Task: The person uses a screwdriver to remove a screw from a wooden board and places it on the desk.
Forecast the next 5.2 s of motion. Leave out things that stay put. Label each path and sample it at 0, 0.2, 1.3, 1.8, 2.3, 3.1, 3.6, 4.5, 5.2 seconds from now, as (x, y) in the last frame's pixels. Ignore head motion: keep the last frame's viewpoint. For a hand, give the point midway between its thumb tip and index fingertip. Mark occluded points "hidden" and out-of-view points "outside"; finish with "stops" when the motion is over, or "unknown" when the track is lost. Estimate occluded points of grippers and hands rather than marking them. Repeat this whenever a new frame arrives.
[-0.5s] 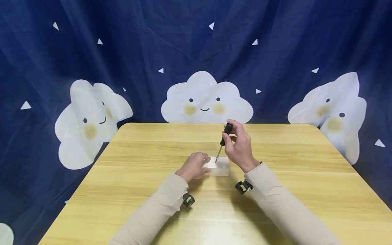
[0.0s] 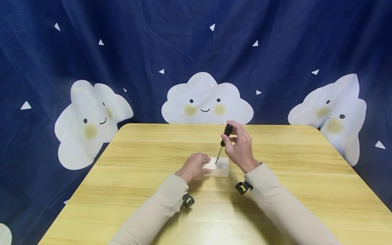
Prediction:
black-handled screwdriver: (224, 141) (223, 142) (223, 140) (223, 140) (226, 140) (237, 139) (236, 142) (240, 145) (239, 154)
small dark screw: (216, 163) (216, 163) (216, 163) (216, 163) (216, 163) (218, 159) (218, 161) (201, 157) hidden
left hand: (210, 167) (210, 167) (210, 167) (210, 166) (210, 167) (217, 156) (220, 159) (202, 155) (188, 169)
right hand: (224, 128) (223, 128) (223, 127) (224, 127) (226, 126) (237, 127) (237, 131) (242, 137) (239, 152)

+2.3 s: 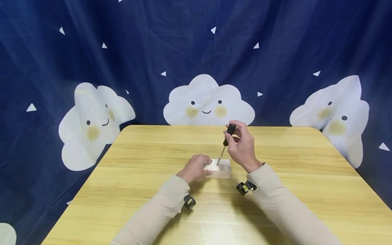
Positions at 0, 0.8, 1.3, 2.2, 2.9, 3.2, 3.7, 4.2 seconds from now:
black-handled screwdriver: (227, 141) (238, 140) (237, 143) (241, 147) (240, 156) (238, 160) (237, 162) (238, 164)
small dark screw: (217, 164) (219, 161) (220, 162) (202, 158) hidden hidden hidden hidden
left hand: (211, 168) (219, 157) (221, 161) (203, 157) (189, 170) (187, 176) (188, 179) (189, 180)
right hand: (227, 127) (238, 128) (238, 132) (243, 138) (240, 153) (238, 162) (237, 174) (238, 180)

